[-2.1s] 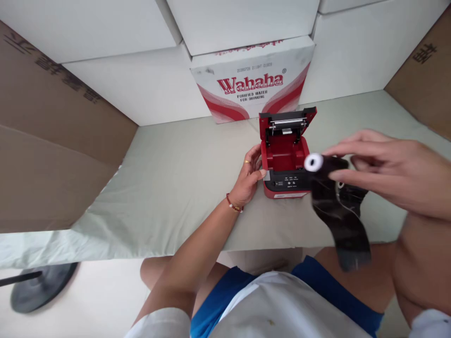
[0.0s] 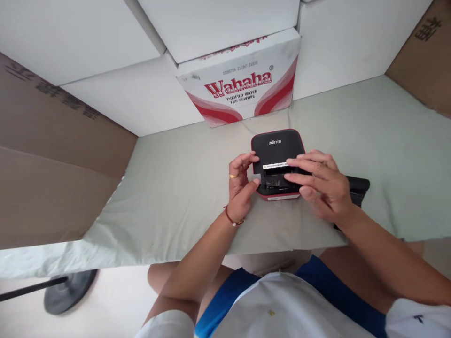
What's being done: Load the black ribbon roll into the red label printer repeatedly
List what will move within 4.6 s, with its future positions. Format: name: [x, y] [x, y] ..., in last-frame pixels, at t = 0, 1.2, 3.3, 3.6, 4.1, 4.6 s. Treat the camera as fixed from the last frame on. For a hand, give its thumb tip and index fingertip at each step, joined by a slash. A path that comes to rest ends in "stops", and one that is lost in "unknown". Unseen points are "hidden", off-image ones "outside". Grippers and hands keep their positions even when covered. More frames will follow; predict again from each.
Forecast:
black ribbon roll: [357, 192] [357, 192] [316, 185] [277, 164] [278, 170] [286, 177]
black ribbon roll: [278, 181] [278, 169] [301, 222] stops
left hand: [259, 180]/[248, 155] [251, 162]/[252, 153] [252, 165]/[250, 155] [272, 201]/[274, 182] [282, 201]/[296, 190] [284, 203]/[298, 192]
right hand: [300, 185]/[283, 180] [277, 155]/[278, 157] [315, 180]/[307, 168] [279, 158]/[277, 151] [280, 133]/[277, 137] [300, 138]/[284, 137]

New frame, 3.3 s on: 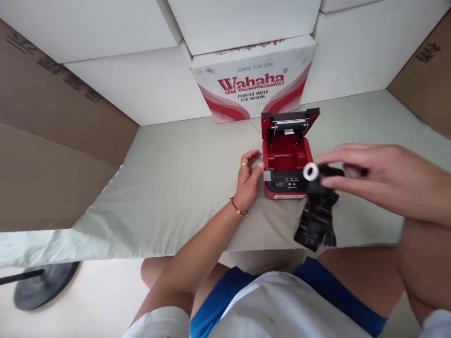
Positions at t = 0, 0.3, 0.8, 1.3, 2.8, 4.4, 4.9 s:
black ribbon roll: [323, 185] [285, 163] [286, 168] [293, 175] [357, 200] stops
black ribbon roll: [314, 230] [314, 230] [314, 230] [314, 230] [314, 230] [315, 215] [302, 182]
left hand: [261, 162]/[258, 153] [281, 198]/[284, 179] [289, 199]/[305, 188] [291, 201]/[308, 191] [270, 177]/[252, 137] [267, 165]/[263, 150] [267, 165]/[262, 150]
right hand: [323, 179]/[315, 168] [287, 157]/[284, 151] [294, 132]/[288, 136] [315, 137]/[296, 136] [308, 191]/[302, 184] [327, 195]/[322, 190] [304, 164]/[301, 157]

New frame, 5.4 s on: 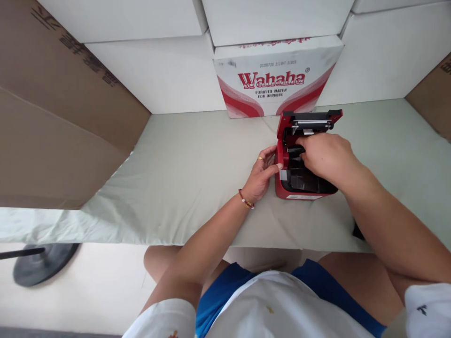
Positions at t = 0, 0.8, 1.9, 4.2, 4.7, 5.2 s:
black ribbon roll: [358, 231] [358, 231] [358, 231] hidden [367, 208] [353, 191]
black ribbon roll: [299, 165] [302, 168] [309, 180] [359, 208] [340, 227] [340, 227]
left hand: [282, 164]/[278, 149] [296, 195]/[303, 187] [281, 173]/[265, 136] [280, 172]/[278, 145] stops
right hand: [301, 153]/[296, 150] [337, 118]/[323, 113] [320, 189]/[306, 180] [354, 198]/[347, 193] [369, 194]/[359, 186] [348, 183]/[332, 172]

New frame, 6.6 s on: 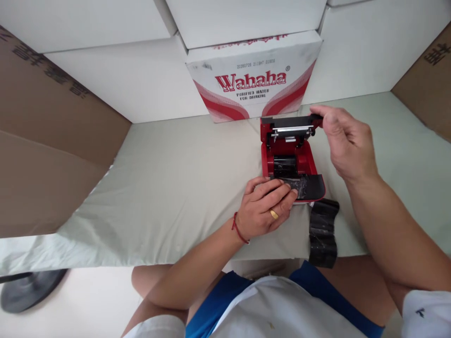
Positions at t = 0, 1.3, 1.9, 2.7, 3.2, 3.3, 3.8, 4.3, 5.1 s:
black ribbon roll: [287, 173] [301, 186] [292, 174] [295, 172] [376, 214] [361, 232] stops
black ribbon roll: [323, 232] [323, 232] [323, 232] [323, 232] [323, 232] [327, 231] [341, 234] [291, 172] [287, 168]
left hand: [288, 205]/[302, 195] [265, 182]/[252, 150] [267, 182]/[259, 146] [268, 181]/[261, 147] stops
right hand: [325, 115]/[307, 111] [328, 196]/[307, 199] [311, 200]/[305, 202] [305, 167]/[303, 160] [348, 194]/[340, 186] [334, 202]/[324, 196] [338, 219]/[324, 208] [288, 159]/[282, 155] [294, 161]/[292, 151]

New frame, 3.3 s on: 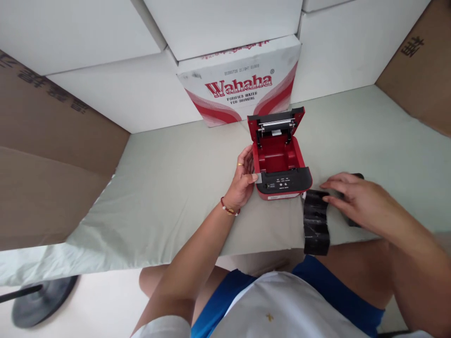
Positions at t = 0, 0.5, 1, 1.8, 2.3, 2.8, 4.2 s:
black ribbon roll: [316, 219] [324, 217] [280, 167] [276, 164] [275, 161] [275, 174] [280, 182]
left hand: [258, 176]/[253, 147] [258, 175]/[253, 148] [258, 176]/[254, 148] [259, 175]/[254, 148] [259, 176]/[254, 148] [274, 200]/[281, 189] [246, 175]/[256, 161]
right hand: [325, 193]/[316, 189] [327, 207]/[315, 199] [279, 155]/[274, 153] [284, 157]/[282, 148] [279, 154]/[274, 149] [294, 177]/[288, 179] [311, 164]/[289, 166]

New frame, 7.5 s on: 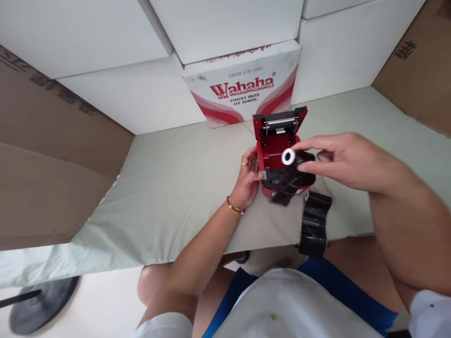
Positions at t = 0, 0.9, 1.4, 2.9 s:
black ribbon roll: hidden [280, 165] [284, 176] [288, 175]
left hand: [264, 176]/[257, 148] [283, 198]/[288, 182] [280, 192]/[286, 182] [261, 173]/[240, 145]

